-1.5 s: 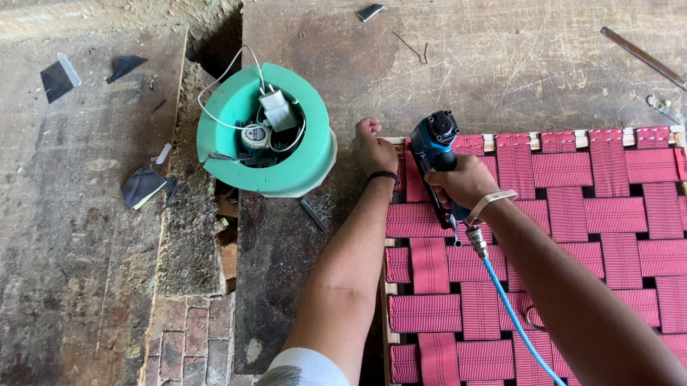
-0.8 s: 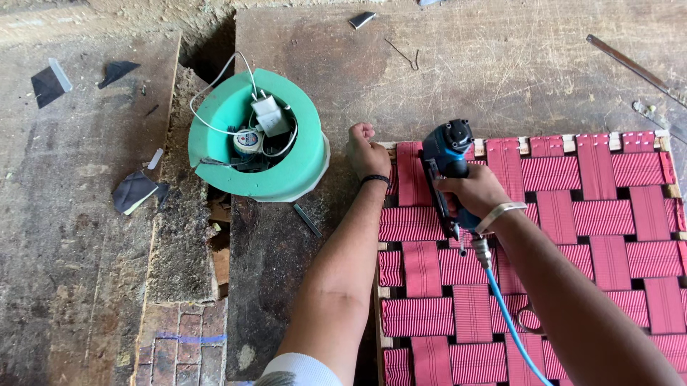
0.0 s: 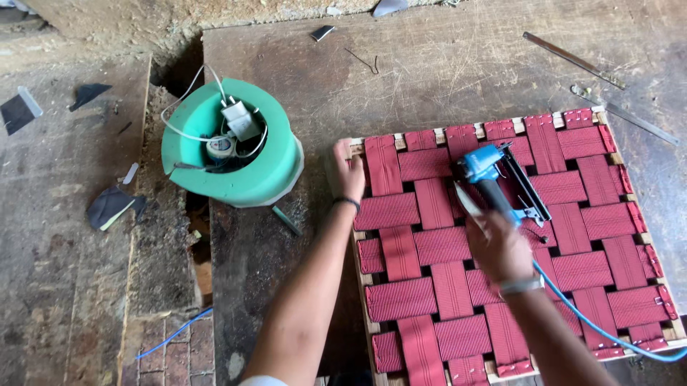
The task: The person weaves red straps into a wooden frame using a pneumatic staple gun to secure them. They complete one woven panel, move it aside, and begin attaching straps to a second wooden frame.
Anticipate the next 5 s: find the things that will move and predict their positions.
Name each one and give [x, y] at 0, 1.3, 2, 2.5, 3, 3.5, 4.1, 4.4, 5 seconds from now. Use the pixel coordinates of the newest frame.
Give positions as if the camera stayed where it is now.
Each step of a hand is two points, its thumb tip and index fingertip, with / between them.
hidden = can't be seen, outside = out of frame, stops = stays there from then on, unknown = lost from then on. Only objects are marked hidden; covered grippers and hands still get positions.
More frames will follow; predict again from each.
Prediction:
blue pneumatic staple gun: [500, 184] [500, 184] [500, 184] [500, 184] [500, 184] [500, 184] [500, 184] [500, 184] [548, 188]
long red webbing strap: [419, 343] [437, 365] [420, 344] [414, 358] outside outside outside outside outside
left hand: [354, 154]/[347, 140] [417, 301]/[436, 315] [412, 281]/[418, 293] [413, 321]/[421, 330] outside outside [412, 355]/[408, 351] [424, 363]/[416, 349] [427, 363]/[421, 357]
right hand: [473, 230]/[482, 223] [446, 353]/[442, 369] outside/[462, 334] [442, 385]/[446, 318] outside/[456, 330] outside/[455, 329] outside/[450, 331] [515, 251]/[519, 234] [533, 210]/[559, 192]

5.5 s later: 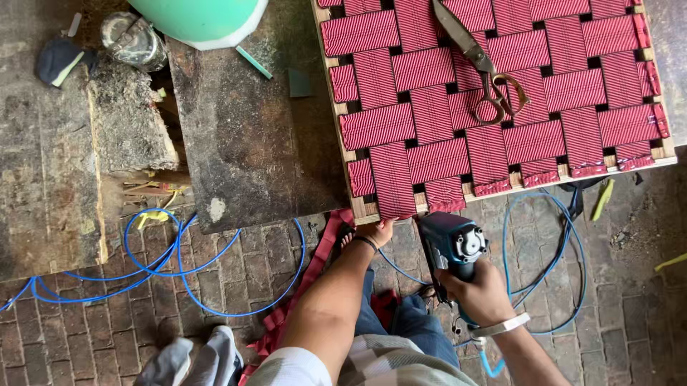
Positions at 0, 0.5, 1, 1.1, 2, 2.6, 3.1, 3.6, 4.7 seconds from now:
blue pneumatic staple gun: [455, 255] [443, 254] [428, 254] [431, 255] [457, 239] [446, 239] [569, 128] [623, 127] [623, 127]
large metal scissors: [483, 64] [483, 64] [483, 64] [483, 64] [483, 64] [483, 64] [483, 64] [489, 91] [473, 240]
long red webbing strap: [327, 241] [324, 238] [324, 238] [328, 238] [327, 240] [323, 239] [340, 251] [383, 269] [389, 259]
left hand: [396, 214]/[391, 204] [397, 213]/[396, 204] [401, 212]/[399, 205] [399, 214]/[398, 209] [403, 215]/[399, 205] [403, 217]/[399, 209] [385, 232]/[388, 233] [383, 251]/[378, 248] [395, 249]/[387, 247]
right hand: [442, 274]/[450, 284] [427, 272]/[437, 278] [417, 277]/[430, 285] [415, 277]/[428, 286] [445, 259]/[449, 258] [439, 262]/[453, 272] [552, 157]/[579, 123] [468, 135]/[475, 106] [478, 232]/[475, 226]

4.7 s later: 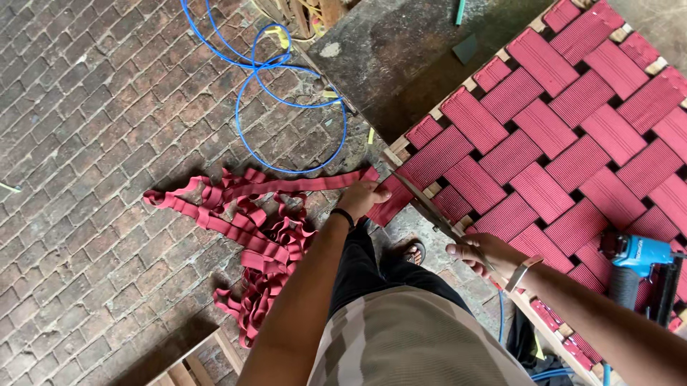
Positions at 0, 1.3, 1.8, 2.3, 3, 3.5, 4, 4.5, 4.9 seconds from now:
blue pneumatic staple gun: [641, 274] [641, 274] [641, 274] [645, 238] [420, 186] [400, 152] [453, 222] [470, 219] [471, 149]
large metal scissors: [442, 222] [435, 204] [623, 149] [577, 104] stops
long red webbing strap: [378, 198] [377, 204] [341, 179] [382, 164] [383, 156] [352, 135] [358, 130] [360, 124] [352, 115]
left hand: [390, 194]/[386, 193] [386, 202]/[374, 202] [403, 163]/[415, 146] [411, 145]/[406, 131] [415, 147]/[409, 140] [378, 118]/[377, 114] [406, 184]/[411, 172] [440, 158]/[445, 153] [430, 171]/[429, 149]
right hand: [451, 251]/[454, 255] [438, 235]/[450, 242] [580, 182]/[592, 182] [602, 259]/[664, 269] [415, 211]/[419, 214] [400, 181]/[407, 185] [441, 237]/[450, 232] [459, 245]/[466, 218] [464, 186]/[472, 158]

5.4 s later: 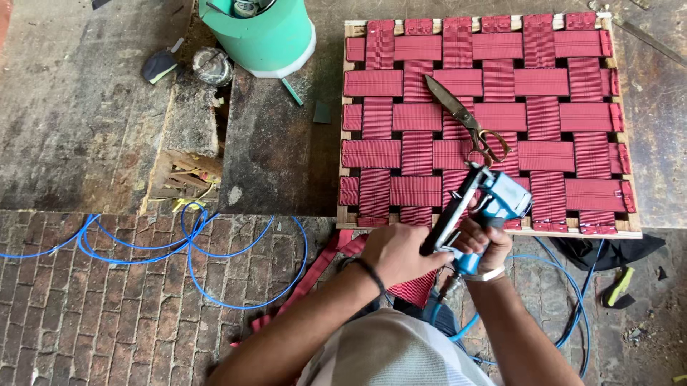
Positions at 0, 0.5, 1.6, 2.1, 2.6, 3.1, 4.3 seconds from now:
blue pneumatic staple gun: [479, 218] [453, 227] [459, 217] [435, 223] [424, 234] [440, 231] [474, 261]
long red webbing strap: [349, 247] [331, 253] [337, 267] [336, 261] [334, 255] [346, 264] [338, 245]
left hand: [447, 255]/[420, 251] [420, 242]/[416, 240] [420, 264]/[413, 242] [420, 245]/[428, 244] [407, 221]/[407, 246] [347, 235]/[348, 233] [428, 218]/[418, 215]
right hand: [492, 230]/[473, 211] [468, 243]/[443, 219] [470, 227]/[451, 208] [451, 232]/[427, 223] [438, 239]/[418, 231] [434, 249]/[440, 246] [470, 275]/[479, 282]

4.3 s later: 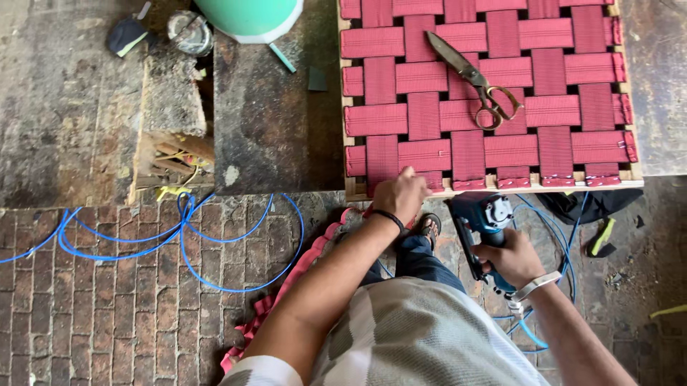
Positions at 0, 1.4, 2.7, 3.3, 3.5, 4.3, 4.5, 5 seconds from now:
blue pneumatic staple gun: [483, 236] [445, 213] [447, 127] [609, 107] [618, 93] [636, 114] stops
large metal scissors: [476, 80] [476, 80] [476, 80] [459, 66] [460, 71] [608, 30] [614, 62] [614, 62]
wooden frame with woven red straps: [485, 83] [485, 83] [485, 83] [485, 83] [485, 83] [485, 83] [562, 49] [533, 64]
long red webbing strap: [338, 227] [287, 159] [307, 308] stops
left hand: [431, 194]/[420, 191] [213, 8]/[229, 16] [322, 144]/[318, 128] [461, 95]/[412, 92] [447, 95]/[414, 81] [482, 142]/[456, 116] [471, 157]/[445, 131] [449, 184]/[405, 184]
right hand: [475, 249]/[484, 254] [435, 223]/[445, 232] [446, 136]/[454, 106] [607, 116]/[616, 89] [618, 100]/[630, 75] [605, 41]/[613, 24] [499, 79]/[498, 57] [469, 107]/[463, 79]

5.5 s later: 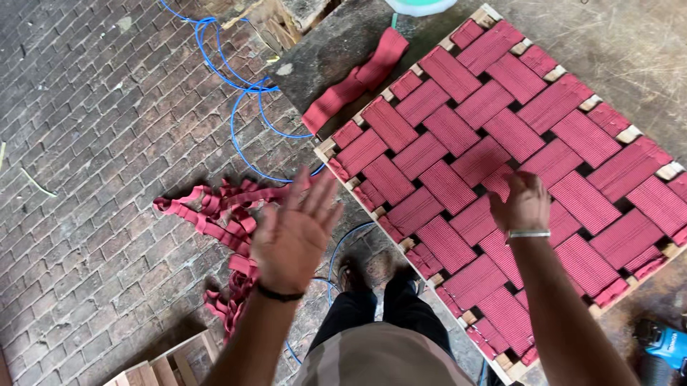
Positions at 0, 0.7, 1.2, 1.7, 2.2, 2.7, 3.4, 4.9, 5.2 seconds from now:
wooden frame with woven red straps: [510, 188] [515, 192] [515, 192] [515, 192] [515, 192] [515, 192] [515, 192] [410, 165] [306, 173]
left hand: [264, 200]/[307, 163] [252, 207]/[337, 183] [188, 224]/[301, 197] [205, 250]/[303, 211] [370, 276]/[387, 212] [434, 258]/[436, 198] [439, 218]/[430, 185] [358, 272]/[354, 249] [306, 292]/[299, 268]
right hand: [487, 193]/[503, 171] [372, 249]/[370, 231] [333, 289]/[335, 271] [322, 297]/[330, 280] [392, 288]/[399, 266] [466, 263]/[451, 246] [458, 229]/[448, 216] [426, 177]/[447, 186] [317, 185]/[333, 173]

